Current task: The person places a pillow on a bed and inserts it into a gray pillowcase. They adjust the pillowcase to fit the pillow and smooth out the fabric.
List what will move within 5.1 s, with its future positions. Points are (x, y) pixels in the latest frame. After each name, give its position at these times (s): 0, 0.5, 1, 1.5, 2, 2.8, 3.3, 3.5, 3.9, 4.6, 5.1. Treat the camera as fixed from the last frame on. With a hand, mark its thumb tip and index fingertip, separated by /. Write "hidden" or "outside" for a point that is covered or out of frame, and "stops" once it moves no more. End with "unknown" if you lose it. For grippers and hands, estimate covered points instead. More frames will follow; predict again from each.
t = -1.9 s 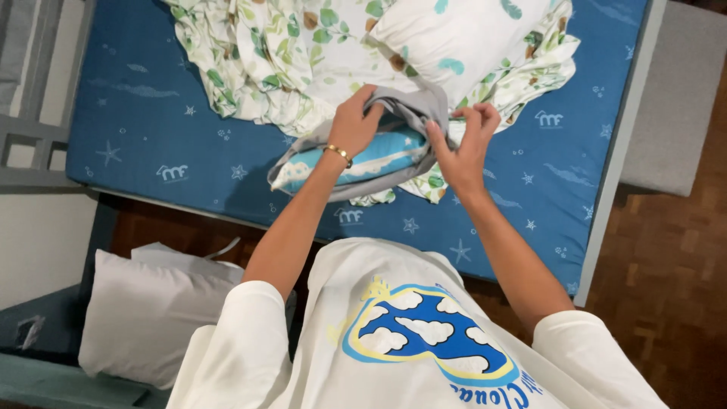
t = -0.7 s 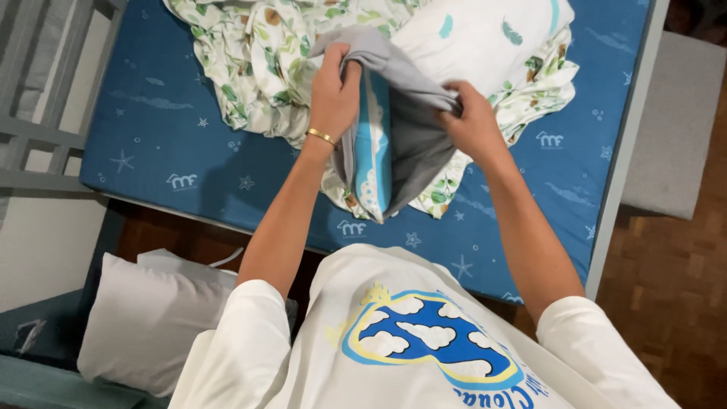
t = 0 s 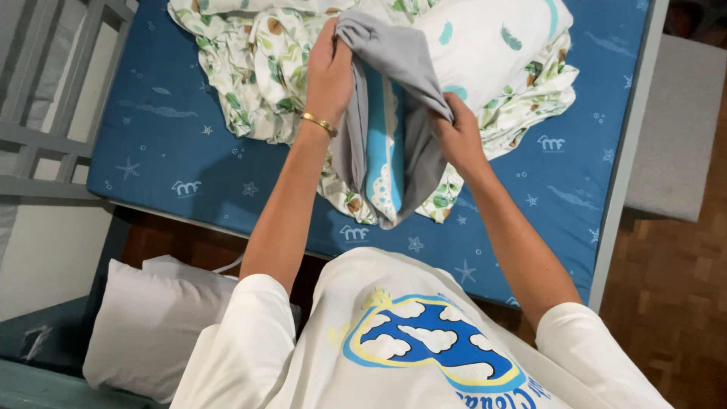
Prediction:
gray pillowcase: (395, 102) (392, 111) (406, 125) (421, 122) (428, 116) (425, 102) (418, 131) (408, 132) (421, 135) (428, 135) (395, 138)
blue and white patterned pillow: (384, 145) (411, 170) (393, 178) (384, 156) (394, 142) hidden hidden hidden hidden hidden hidden
left hand: (345, 35)/(356, 15) (387, 48)/(397, 34) (415, 94)/(414, 60) (372, 140)/(366, 139) (364, 108)/(369, 109) (392, 147)/(394, 143) (351, 132)/(348, 94) (349, 132)/(352, 118) (363, 109)/(358, 84) (360, 104)/(360, 101) (376, 91)/(376, 91)
right hand: (436, 117)/(427, 104) (419, 132)/(413, 122) (432, 98)/(435, 104) (461, 86)/(464, 87) (477, 83)/(482, 79) (506, 44)/(494, 32) (475, 74)/(466, 61) (481, 77)/(473, 65) (498, 76)/(488, 63) (511, 90)/(513, 71) (524, 109)/(529, 87)

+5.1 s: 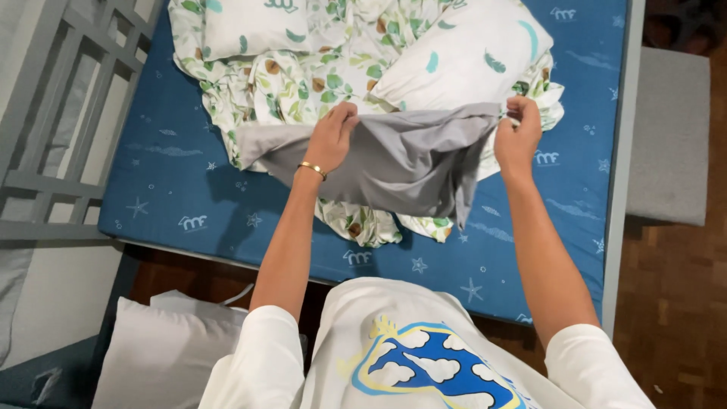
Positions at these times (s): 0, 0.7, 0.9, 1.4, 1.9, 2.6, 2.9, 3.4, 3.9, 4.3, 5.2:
gray pillowcase: (381, 159) (346, 188) (346, 191) (352, 189) (359, 188) (361, 183) (367, 169) (376, 170) (369, 169) (386, 172) (387, 167)
left hand: (356, 118)/(357, 117) (363, 161)/(364, 159) (366, 162)/(366, 160) (362, 189)/(358, 166) (320, 184)/(313, 176) (328, 173)/(321, 163) (333, 169)/(329, 153) (311, 164)/(309, 154) (309, 147)/(310, 145) (336, 147)/(335, 147) (317, 147)/(313, 132)
right hand: (502, 122)/(504, 102) (407, 169)/(404, 163) (414, 169)/(412, 165) (426, 169)/(429, 162) (440, 177)/(442, 155) (451, 161)/(456, 152) (460, 151)/(463, 143) (471, 144)/(470, 142) (417, 159)/(422, 144) (400, 160)/(396, 157) (420, 149)/(415, 142)

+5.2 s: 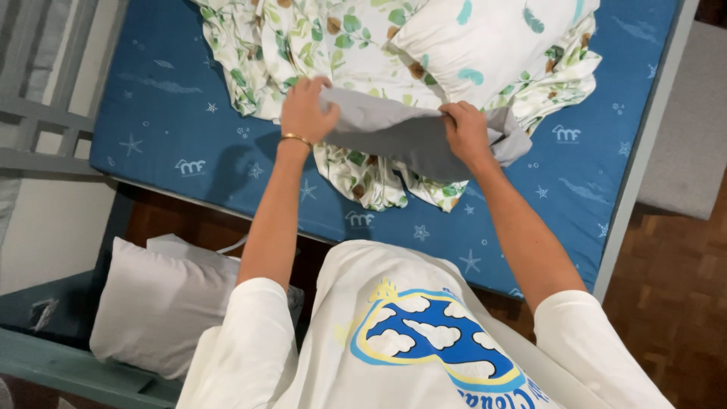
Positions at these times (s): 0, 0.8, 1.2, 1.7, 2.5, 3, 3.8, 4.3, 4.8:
gray pillowcase: (407, 136) (402, 138) (399, 145) (400, 142) (394, 136) (404, 118) (396, 153) (387, 170) (392, 155)
left hand: (331, 106)/(328, 88) (303, 96)/(304, 97) (297, 83)/(301, 90) (292, 80)/(301, 86) (272, 78)/(278, 86) (279, 57)/(292, 58) (293, 181)/(295, 187) (304, 222)/(300, 230) (378, 177)/(380, 168)
right hand: (445, 119)/(441, 110) (435, 124)/(435, 121) (427, 178)/(444, 167) (462, 173)/(462, 164) (502, 123)/(507, 122) (524, 102)/(519, 94) (467, 201)/(466, 200) (450, 239)/(450, 237) (446, 176)/(468, 160)

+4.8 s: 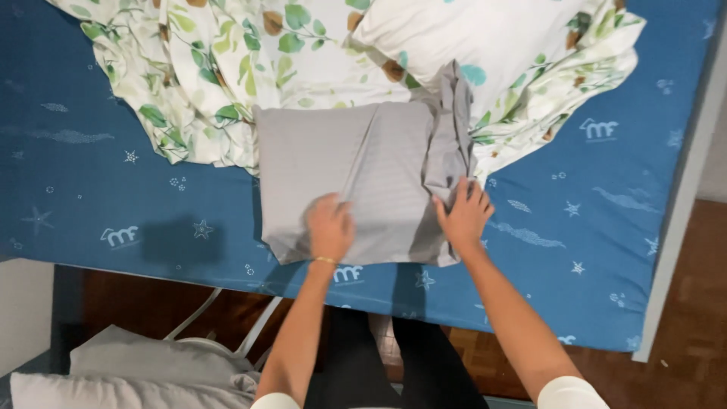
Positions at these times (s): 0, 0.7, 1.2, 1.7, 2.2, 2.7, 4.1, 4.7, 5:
gray pillowcase: (363, 182) (379, 168) (373, 166) (378, 163) (382, 169) (382, 179) (389, 171) stops
left hand: (349, 216)/(351, 204) (420, 222)/(422, 210) (424, 220)/(419, 217) (427, 220)/(420, 218) (430, 234)/(425, 231) (434, 239)/(427, 236) (434, 234)/(432, 237) (428, 228)/(430, 217) (414, 237)/(422, 213)
right hand: (435, 199)/(462, 177) (499, 223)/(518, 217) (450, 201)/(455, 201) (467, 207)/(472, 211) (467, 201)/(468, 200) (468, 130)/(473, 136) (462, 201)/(462, 202) (465, 220)/(467, 225) (472, 226)/(472, 228)

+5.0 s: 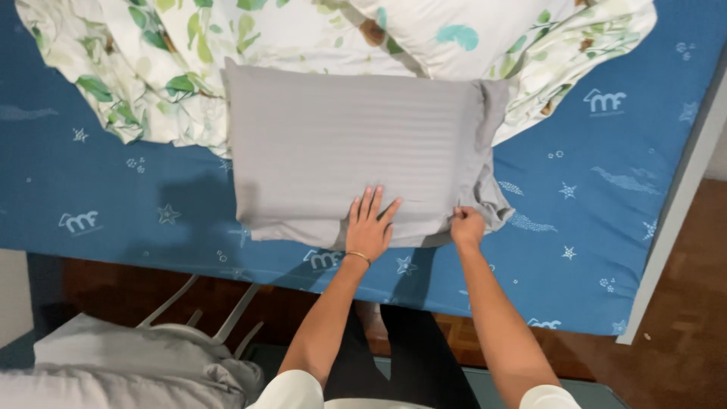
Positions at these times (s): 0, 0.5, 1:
gray pillowcase: (363, 157) (339, 148) (339, 148)
left hand: (392, 225)/(400, 201) (343, 169)/(340, 148) (341, 139)/(333, 110)
right hand: (457, 211)/(457, 212) (361, 171)/(370, 147) (343, 151)/(352, 112)

